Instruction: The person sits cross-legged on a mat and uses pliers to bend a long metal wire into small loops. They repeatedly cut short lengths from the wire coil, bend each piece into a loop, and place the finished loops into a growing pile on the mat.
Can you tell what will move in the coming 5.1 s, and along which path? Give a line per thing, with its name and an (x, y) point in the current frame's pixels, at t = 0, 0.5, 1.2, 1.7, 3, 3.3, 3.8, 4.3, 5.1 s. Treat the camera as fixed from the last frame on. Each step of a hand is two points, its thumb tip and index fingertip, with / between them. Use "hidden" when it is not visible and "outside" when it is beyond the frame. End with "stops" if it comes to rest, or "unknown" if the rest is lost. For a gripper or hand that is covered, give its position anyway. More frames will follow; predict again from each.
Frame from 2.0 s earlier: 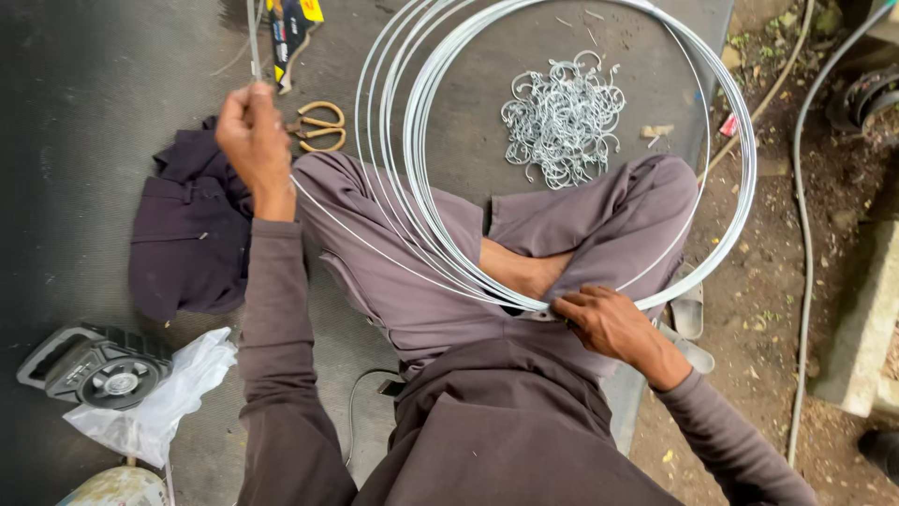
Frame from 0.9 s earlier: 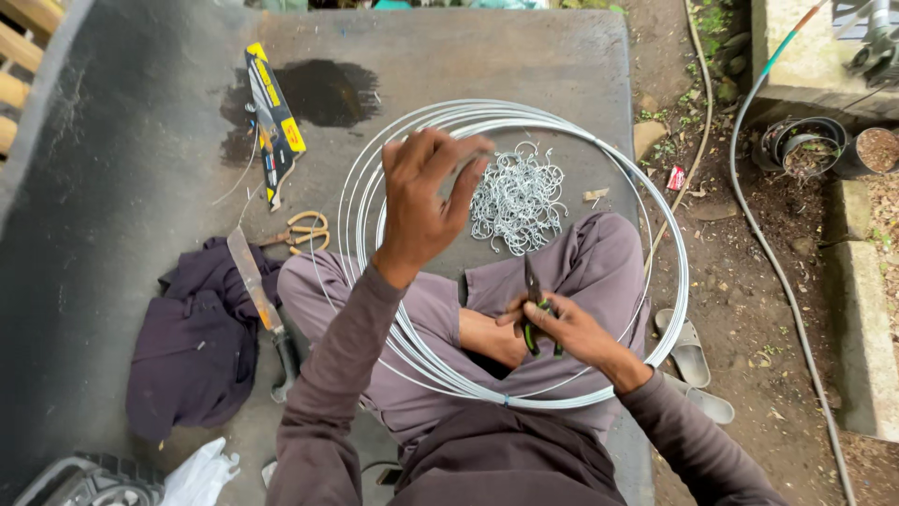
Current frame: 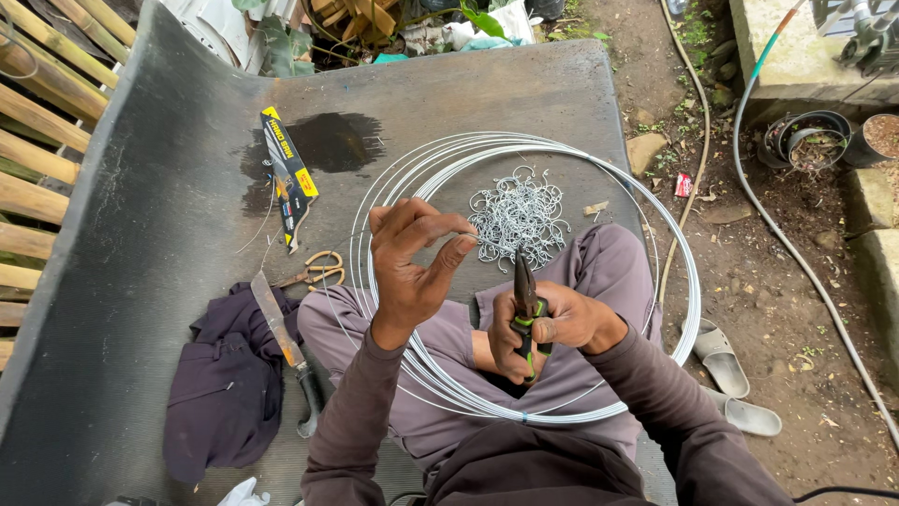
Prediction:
large coil of silver wire: (525, 278) (516, 280) (503, 303) (484, 301) (494, 313) (498, 311) (501, 313) (491, 323) (504, 318)
green and black long-nose pliers: (527, 312) (513, 346) (535, 273) (509, 268) (496, 282) (494, 283) (496, 279) (470, 275) (483, 302)
left hand: (480, 242)/(469, 229) (470, 258)/(462, 243) (441, 233)/(424, 231) (430, 236)/(412, 244) (440, 262)/(438, 304) (436, 262)/(437, 306) (441, 257)/(436, 291) (414, 289)/(416, 284) (439, 295)/(418, 267)
right hand: (542, 331)/(522, 343) (530, 388)/(533, 392) (518, 268)/(527, 258) (488, 235)/(497, 249) (478, 261)/(488, 267) (475, 258)/(485, 265) (481, 261)/(492, 261) (455, 285)/(460, 264) (483, 342)/(495, 327)

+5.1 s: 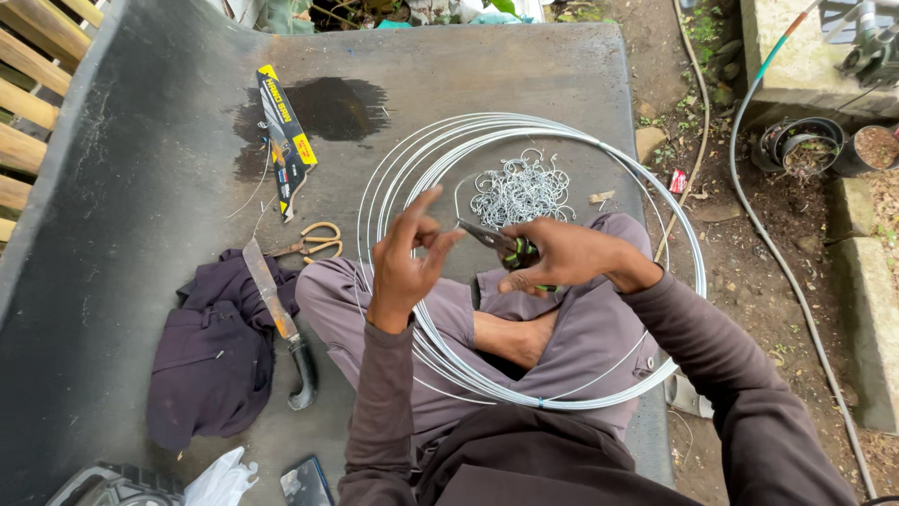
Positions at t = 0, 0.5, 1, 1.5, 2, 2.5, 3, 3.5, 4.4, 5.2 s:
green and black long-nose pliers: (508, 247) (502, 233) (495, 231) (500, 274) (490, 259) (475, 231) (477, 261) (474, 298) (502, 192) (485, 234)
left hand: (464, 234)/(443, 199) (449, 214)/(448, 187) (447, 218)/(446, 197) (434, 227)/(445, 203) (400, 226)/(410, 203) (409, 230)/(414, 206) (419, 232)/(427, 209) (431, 231)/(424, 217) (439, 230)/(431, 239) (396, 231)/(395, 214)
right hand: (507, 290)/(519, 276) (492, 244)/(508, 217) (502, 250)/(504, 211) (516, 320)/(500, 291) (500, 304)/(486, 263) (492, 248)/(497, 217) (490, 305)/(477, 275) (489, 344)/(467, 321) (472, 193)/(473, 204) (461, 242)/(459, 251)

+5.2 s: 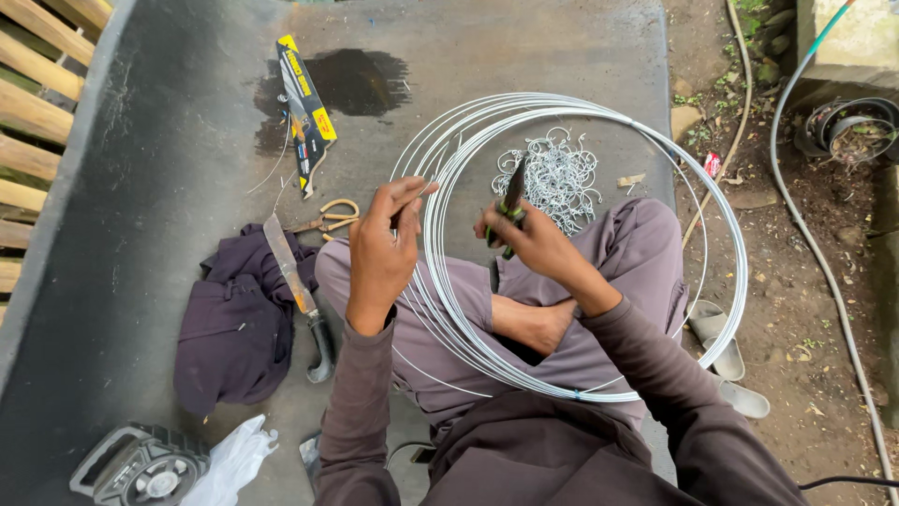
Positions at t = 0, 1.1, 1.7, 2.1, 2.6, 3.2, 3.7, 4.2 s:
green and black long-nose pliers: (510, 208) (459, 218) (448, 222) (455, 216) (480, 194) (573, 200) (594, 208) (615, 198)
small bent wire loop: hidden hidden hidden hidden (435, 152) (538, 185) (536, 204) (556, 215)
left hand: (417, 200)/(417, 183) (437, 228)/(433, 223) (445, 180)/(442, 148) (469, 168)/(467, 157) (400, 109)/(439, 125) (530, 179)/(546, 158) (533, 180)/(540, 182) (560, 195)/(573, 202)
right hand: (484, 215)/(482, 225) (466, 222)/(463, 185) (436, 230)/(441, 196) (445, 215)/(448, 201) (464, 198)/(478, 190) (557, 197)/(544, 209) (576, 204)/(589, 182) (615, 194)/(634, 170)

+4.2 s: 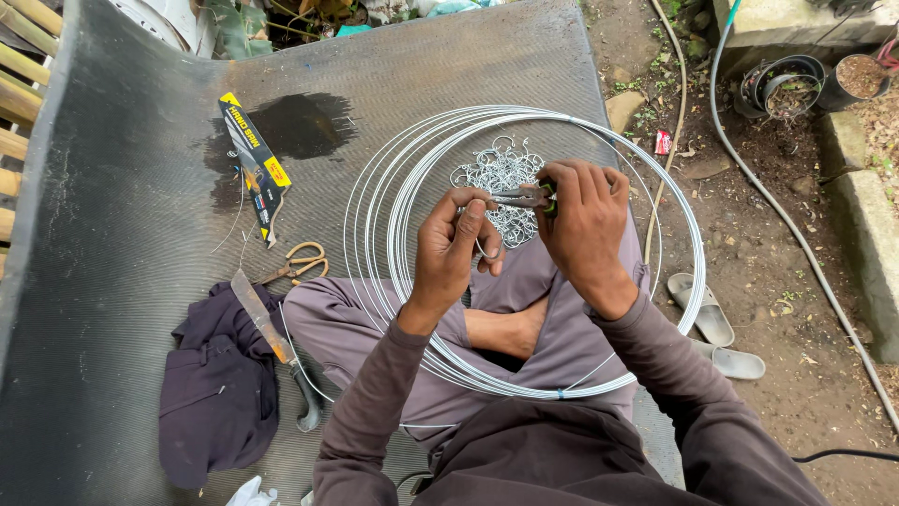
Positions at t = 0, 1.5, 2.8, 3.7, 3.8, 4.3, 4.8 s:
green and black long-nose pliers: (537, 198) (531, 219) (556, 325) (547, 269) (543, 264) (540, 259) (552, 245)
small bent wire loop: (482, 225) (471, 238) (498, 267) (490, 242) (489, 241) (496, 243) (503, 242)
left hand: (477, 207)/(494, 210) (476, 226)/(485, 219) (506, 275)/(507, 261) (488, 250)/(493, 238) (489, 241)/(488, 238) (497, 212)/(486, 218) (510, 218)/(491, 251)
right hand: (537, 194)/(546, 170) (529, 215)/(538, 197) (563, 355)/(551, 361) (532, 296)/(541, 296) (528, 287)/(536, 277) (525, 269)/(530, 254) (547, 217)/(567, 231)

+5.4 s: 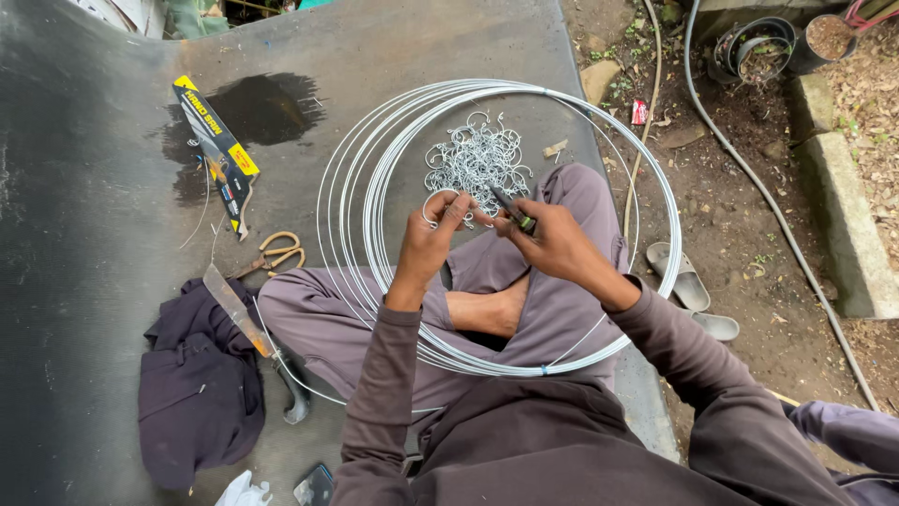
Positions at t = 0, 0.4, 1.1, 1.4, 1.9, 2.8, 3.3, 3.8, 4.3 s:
green and black long-nose pliers: (515, 214) (512, 216) (499, 244) (493, 249) (489, 235) stops
small bent wire loop: (444, 208) (457, 213) (455, 229) (451, 234) hidden hidden hidden hidden hidden
left hand: (465, 199)/(474, 210) (471, 205)/(489, 213) (414, 182)/(451, 229) (415, 187)/(454, 229) (409, 187)/(417, 186) (455, 258)/(442, 215) stops
right hand: (499, 227)/(503, 220) (483, 231)/(485, 234) (469, 258)/(476, 260) (462, 261)/(470, 263) (458, 231)/(459, 247) (471, 227)/(464, 236) stops

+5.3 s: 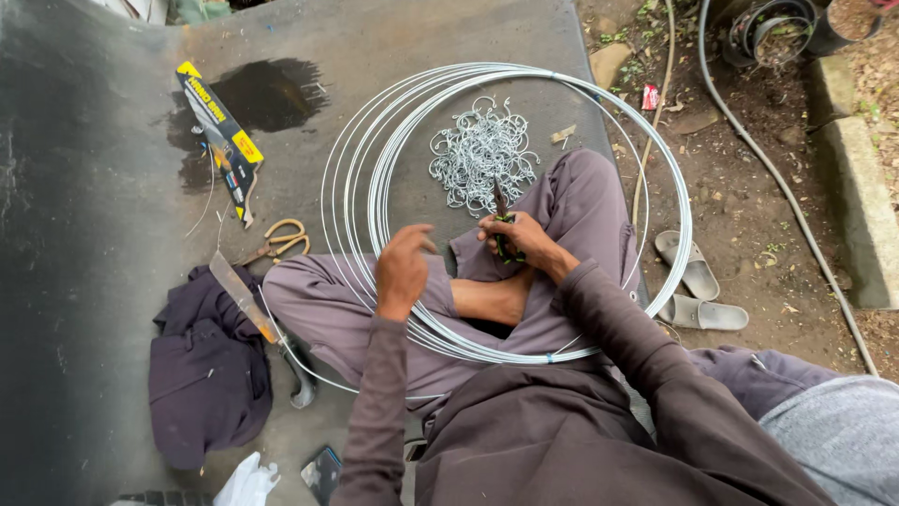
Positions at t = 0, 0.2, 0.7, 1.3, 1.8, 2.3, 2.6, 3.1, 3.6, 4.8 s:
large coil of silver wire: (511, 214) (511, 214) (510, 208) (487, 197) (480, 181) (480, 167) (480, 142) (457, 95) (426, 96) (427, 109)
green and black long-nose pliers: (504, 222) (509, 219) (711, 142) (684, 188) (657, 231) (670, 229) (665, 160) (451, 129) (445, 129) (436, 105)
left hand: (418, 243)/(433, 235) (341, 311)/(312, 304) (347, 386)/(325, 386) (190, 233)/(161, 205) (262, 54)/(258, 41) (414, 70)/(400, 48) (455, 66)/(439, 52) (383, 22)/(370, 23) (351, 21)/(352, 28) (312, 32)/(286, 15)
right hand: (478, 218)/(472, 220) (485, 217)/(477, 219) (672, 151)/(711, 155) (656, 214)/(667, 209) (632, 256)/(641, 245) (637, 241)/(651, 246) (647, 163)/(634, 162) (451, 153)/(432, 178) (444, 154)/(445, 172) (411, 86)/(424, 76)

